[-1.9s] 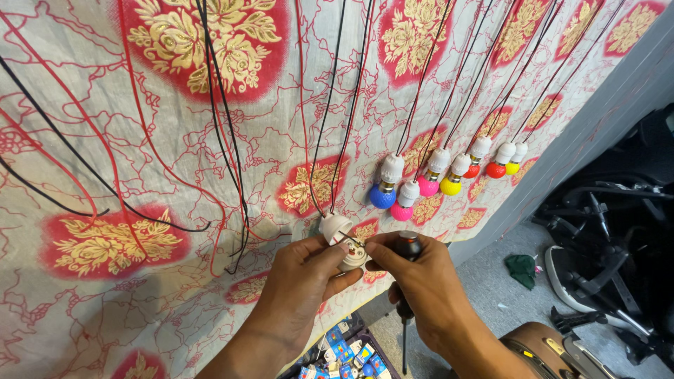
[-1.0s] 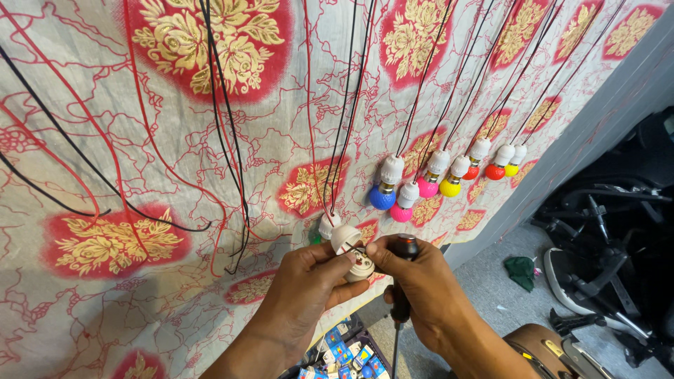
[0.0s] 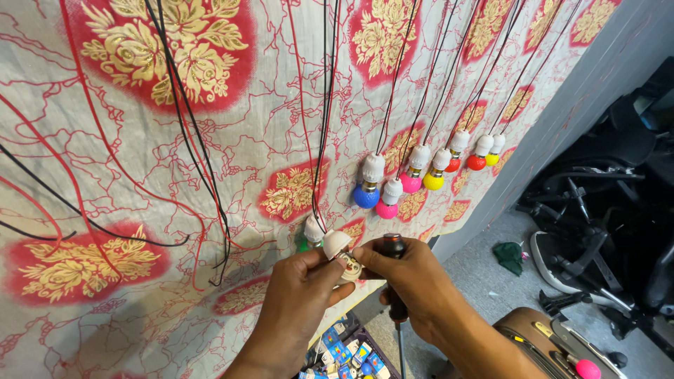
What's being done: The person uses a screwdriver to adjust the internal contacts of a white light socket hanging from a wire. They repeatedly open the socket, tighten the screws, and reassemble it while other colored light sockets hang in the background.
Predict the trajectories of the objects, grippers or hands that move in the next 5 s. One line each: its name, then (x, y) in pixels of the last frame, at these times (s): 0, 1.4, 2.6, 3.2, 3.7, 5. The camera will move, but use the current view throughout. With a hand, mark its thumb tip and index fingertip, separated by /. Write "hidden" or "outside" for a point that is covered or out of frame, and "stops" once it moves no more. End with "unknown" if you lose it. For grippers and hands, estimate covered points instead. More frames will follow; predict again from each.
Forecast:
white light socket: (342, 255) (350, 259) (356, 247) (363, 232) (372, 225) (359, 225)
black and red screwdriver: (397, 298) (399, 273) (396, 250) (403, 233) (412, 226) (451, 163)
left hand: (341, 262)/(352, 261) (351, 269)/(359, 260) (356, 257)/(363, 252) (366, 243)/(371, 239) (376, 232)/(380, 227) (365, 226)/(369, 229)
right hand: (356, 250)/(357, 263) (366, 259)/(369, 260) (372, 254)/(375, 244) (381, 241)/(381, 237) (388, 231)/(387, 223) (469, 138)/(486, 99)

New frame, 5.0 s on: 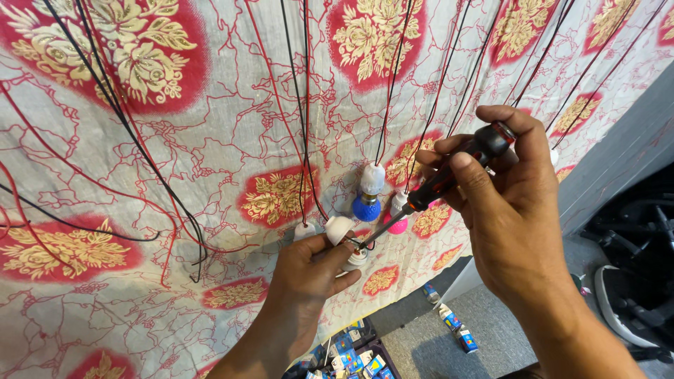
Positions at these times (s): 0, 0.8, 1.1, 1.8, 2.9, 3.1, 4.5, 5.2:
white light socket: (347, 240) (339, 241) (336, 239) (330, 238) (331, 237) (329, 237) (342, 235) (362, 244)
black and red screwdriver: (437, 185) (414, 184) (409, 183) (406, 184) (411, 187) (408, 183) (459, 268) (440, 290)
left hand: (350, 243)/(359, 246) (339, 244)/(349, 244) (334, 243)/(344, 241) (330, 243)/(337, 237) (332, 241)/(338, 238) (330, 241)/(338, 238) (342, 242)/(353, 238) (376, 259)/(385, 255)
right hand: (459, 158)/(482, 115) (436, 171)/(447, 110) (423, 177)/(436, 105) (424, 179)/(435, 106) (416, 180)/(428, 105) (420, 182)/(435, 102) (412, 218)/(410, 204) (389, 253)/(392, 261)

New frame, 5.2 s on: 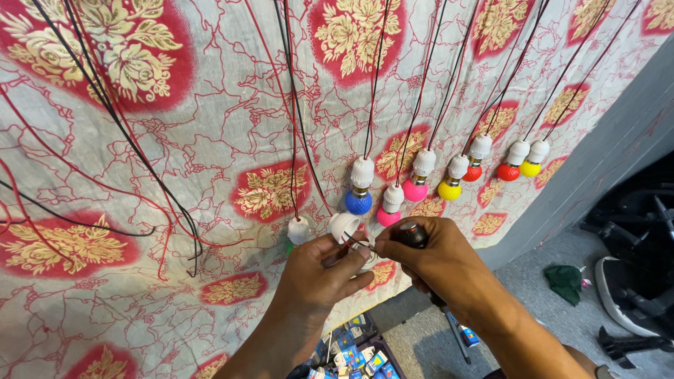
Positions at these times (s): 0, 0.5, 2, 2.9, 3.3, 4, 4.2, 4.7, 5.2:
white light socket: (352, 237) (346, 242) (310, 253) (304, 254) (304, 256) (309, 256) (309, 254) (321, 243) (321, 244)
black and red screwdriver: (429, 280) (420, 281) (372, 320) (361, 329) (351, 299) (351, 293) (350, 290) (360, 289) (364, 291)
left hand: (364, 251)/(374, 247) (359, 255)/(357, 245) (317, 250)/(325, 253) (305, 252)/(315, 254) (311, 256)/(318, 259) (316, 251)/(322, 259) (315, 253)/(324, 256) (331, 261)/(336, 252) (328, 255)/(338, 249)
right hand: (378, 245)/(382, 253) (372, 244)/(379, 249) (334, 270)/(338, 273) (326, 275)/(329, 260) (311, 293)/(326, 263) (316, 291)/(325, 263) (315, 284)/(324, 261) (324, 273)/(334, 251) (324, 271)/(332, 245)

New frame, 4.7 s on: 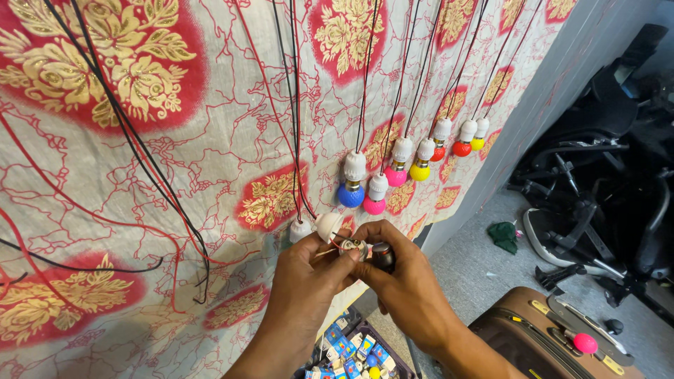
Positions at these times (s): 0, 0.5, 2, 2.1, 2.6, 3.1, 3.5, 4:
white light socket: (340, 237) (340, 237) (329, 261) (329, 261) (324, 265) (323, 265) (327, 263) (335, 267)
black and red screwdriver: (388, 272) (391, 272) (411, 196) (409, 197) (404, 197) (395, 196) (394, 200) (401, 200)
left hand: (354, 251)/(354, 243) (353, 246)/(356, 239) (353, 268)/(333, 254) (351, 267)/(331, 253) (341, 272)/(326, 256) (340, 273)/(327, 258) (341, 271)/(330, 254) (348, 278)/(341, 261)
right hand: (351, 264)/(353, 242) (351, 262)/(349, 237) (430, 164)/(437, 130) (428, 166)/(435, 132) (422, 169)/(432, 132) (416, 183)/(421, 113) (390, 189)/(402, 121) (399, 180)/(406, 129)

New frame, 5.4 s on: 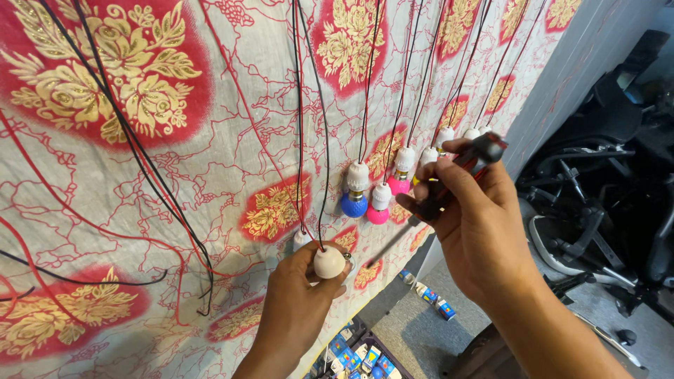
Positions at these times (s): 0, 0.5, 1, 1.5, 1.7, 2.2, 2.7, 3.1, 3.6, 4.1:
white light socket: (331, 263) (331, 251) (342, 251) (348, 248) (348, 247) (359, 244) (365, 250) stops
black and red screwdriver: (438, 199) (402, 307) (390, 307) (393, 304) (395, 302) (401, 302) (409, 307) stops
left hand: (346, 270)/(341, 263) (348, 247)/(342, 239) (357, 252)/(359, 240) (364, 257)/(344, 216) (353, 247)/(348, 233) (371, 255)/(357, 227) (375, 264)/(362, 233) stops
right hand: (449, 176)/(449, 163) (370, 255)/(362, 249) (379, 256)/(363, 253) (382, 251)/(372, 254) (383, 252)/(372, 253) (386, 257)/(371, 241) (393, 259)/(380, 243) (395, 259)/(383, 246) (387, 261)/(379, 245) (386, 254)/(378, 241)

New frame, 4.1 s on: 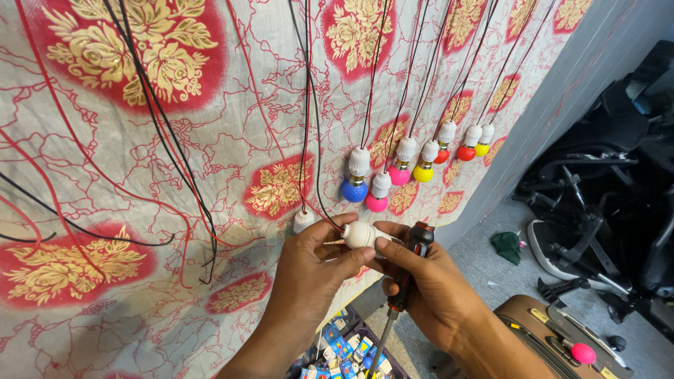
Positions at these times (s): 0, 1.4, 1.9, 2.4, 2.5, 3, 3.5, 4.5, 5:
white light socket: (363, 237) (371, 250) (372, 251) (383, 247) (385, 246) (387, 249) (387, 253) (402, 223) (407, 206)
black and red screwdriver: (402, 286) (405, 289) (405, 291) (414, 290) (415, 290) (418, 291) (421, 294) (445, 263) (449, 192)
left hand: (372, 252)/(361, 219) (354, 233)/(368, 238) (347, 231)/(353, 243) (333, 234)/(348, 242) (329, 237)/(343, 244) (376, 252)/(371, 227) (390, 264)/(388, 239) (408, 229)/(399, 211) (410, 210)/(402, 197)
right hand: (384, 238)/(376, 226) (376, 245)/(364, 240) (378, 248)/(368, 241) (393, 241)/(381, 238) (395, 240)/(383, 237) (396, 244)/(388, 243) (401, 248)/(395, 250) (449, 220)/(439, 227) (472, 194)/(465, 197)

